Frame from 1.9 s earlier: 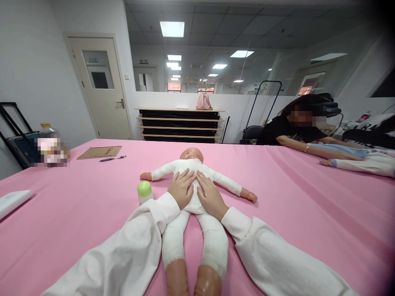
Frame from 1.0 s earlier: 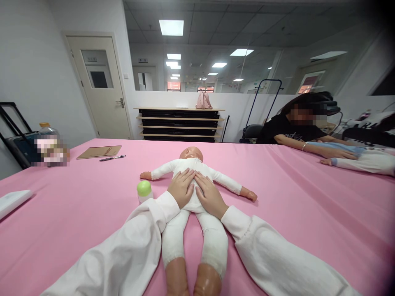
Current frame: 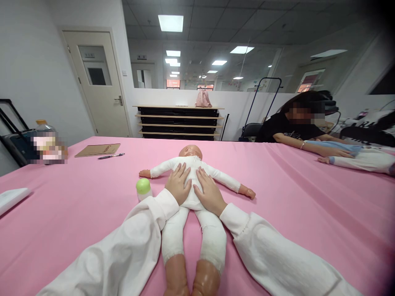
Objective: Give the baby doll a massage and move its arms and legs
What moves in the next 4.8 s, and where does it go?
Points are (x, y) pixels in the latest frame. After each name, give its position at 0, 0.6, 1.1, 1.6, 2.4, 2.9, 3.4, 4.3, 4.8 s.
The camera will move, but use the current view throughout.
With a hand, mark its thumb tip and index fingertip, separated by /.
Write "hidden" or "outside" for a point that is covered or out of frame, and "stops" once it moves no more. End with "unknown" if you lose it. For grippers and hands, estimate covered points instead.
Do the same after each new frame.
left hand: (189, 180)/(191, 168) (190, 183)/(198, 176) (190, 183)/(197, 177) (196, 172)/(201, 167) (187, 167)/(185, 159) (168, 166)/(168, 161) (183, 171)/(187, 163) (175, 167)/(176, 158) (170, 170)/(171, 163)
right hand: (194, 185)/(195, 170) (198, 185)/(191, 175) (197, 184)/(194, 173) (196, 181)/(194, 180) (202, 175)/(207, 167) (215, 173)/(214, 166) (208, 175)/(204, 166) (213, 173)/(211, 163) (215, 174)/(216, 168)

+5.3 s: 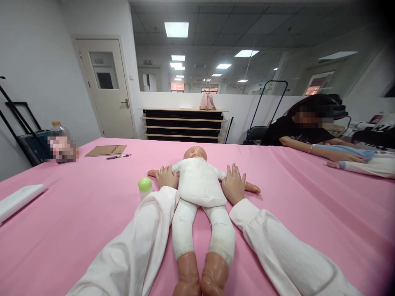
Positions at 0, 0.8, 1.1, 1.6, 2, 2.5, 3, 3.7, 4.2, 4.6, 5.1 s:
left hand: (173, 172)/(172, 166) (173, 172)/(173, 166) (173, 172)/(173, 167) (173, 172)/(173, 167) (172, 172)/(173, 167) (204, 171)/(207, 168) (197, 171)/(197, 163) (196, 173)/(197, 165) (195, 214)/(203, 202) (187, 215)/(196, 216) (189, 228)/(198, 234)
right hand: (226, 177)/(227, 167) (219, 178)/(216, 171) (223, 176)/(224, 165) (219, 175)/(215, 166) (201, 190)/(193, 178) (203, 190)/(195, 179) (203, 188)/(195, 178) (208, 179)/(207, 170) (207, 210)/(203, 190) (208, 226)/(197, 224) (217, 255)/(199, 244)

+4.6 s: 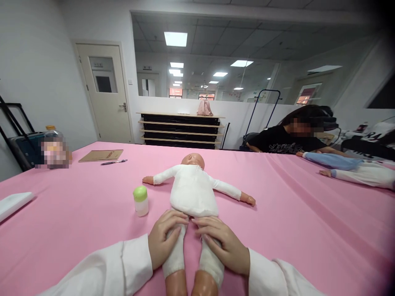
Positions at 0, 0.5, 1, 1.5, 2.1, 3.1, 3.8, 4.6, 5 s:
left hand: (183, 227)/(192, 227) (185, 241)/(194, 247) (186, 244)/(194, 252) (183, 229)/(191, 223) (184, 233)/(193, 232) (182, 238)/(190, 252) (183, 236)/(193, 229) (185, 242)/(193, 250) (182, 234)/(191, 233)
right hand: (204, 239)/(193, 236) (213, 271)/(195, 258) (210, 259)/(197, 251) (208, 246)/(196, 236) (211, 250)/(197, 236) (217, 256)/(199, 247) (213, 254)/(198, 235) (213, 264)/(196, 253) (216, 256)/(199, 240)

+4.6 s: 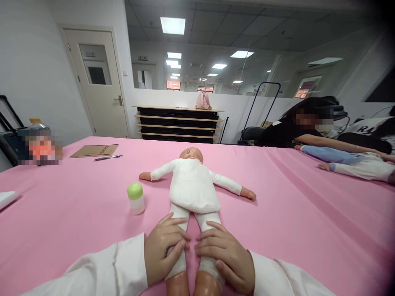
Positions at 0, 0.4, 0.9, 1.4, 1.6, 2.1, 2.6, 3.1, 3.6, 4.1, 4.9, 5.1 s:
left hand: (184, 242)/(192, 250) (180, 235)/(190, 232) (178, 249)/(187, 265) (186, 250)/(196, 254) (181, 265)/(193, 277) (186, 250)/(198, 249) (180, 239)/(191, 233) (184, 244)/(192, 255) (180, 241)/(192, 235) (173, 240)/(189, 253) (174, 244)/(187, 259) (174, 232)/(187, 240)
right hand: (214, 267)/(195, 254) (217, 257)/(199, 240) (218, 268)/(197, 259) (213, 267)/(194, 249) (222, 286)/(196, 268) (212, 275)/(194, 258) (217, 271)/(200, 251) (212, 274)/(194, 257) (214, 258)/(198, 236) (214, 262)/(196, 245) (219, 274)/(198, 263) (220, 255)/(200, 241)

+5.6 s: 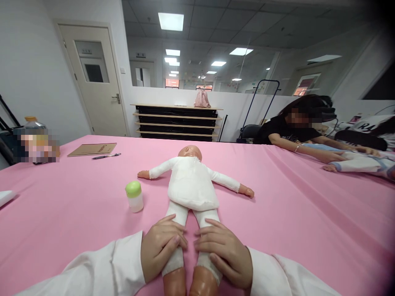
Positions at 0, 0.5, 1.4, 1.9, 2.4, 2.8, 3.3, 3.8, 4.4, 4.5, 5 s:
left hand: (178, 236)/(189, 251) (181, 231)/(191, 223) (178, 244)/(187, 254) (179, 228)/(187, 219) (179, 235)/(190, 235) (180, 232)/(191, 229) (180, 250)/(191, 259) (180, 230)/(189, 222) (180, 238)/(190, 240) (179, 232)/(189, 228) (182, 248)/(191, 257)
right hand: (210, 258)/(194, 249) (207, 239)/(195, 222) (217, 251)/(198, 240) (208, 238)/(195, 224) (219, 265)/(198, 255) (210, 251)/(194, 233) (212, 264)/(195, 257) (208, 242)/(195, 227) (214, 248)/(198, 235) (212, 239)/(198, 222) (209, 271)/(191, 255)

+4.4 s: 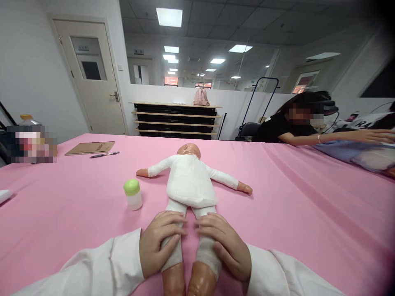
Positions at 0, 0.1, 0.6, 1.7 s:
left hand: (178, 235)/(188, 237) (178, 229)/(188, 225) (181, 245)/(190, 254) (164, 206)/(170, 215)
right hand: (213, 245)/(197, 232) (210, 236)/(197, 219) (208, 267)/(190, 252) (211, 211)/(213, 192)

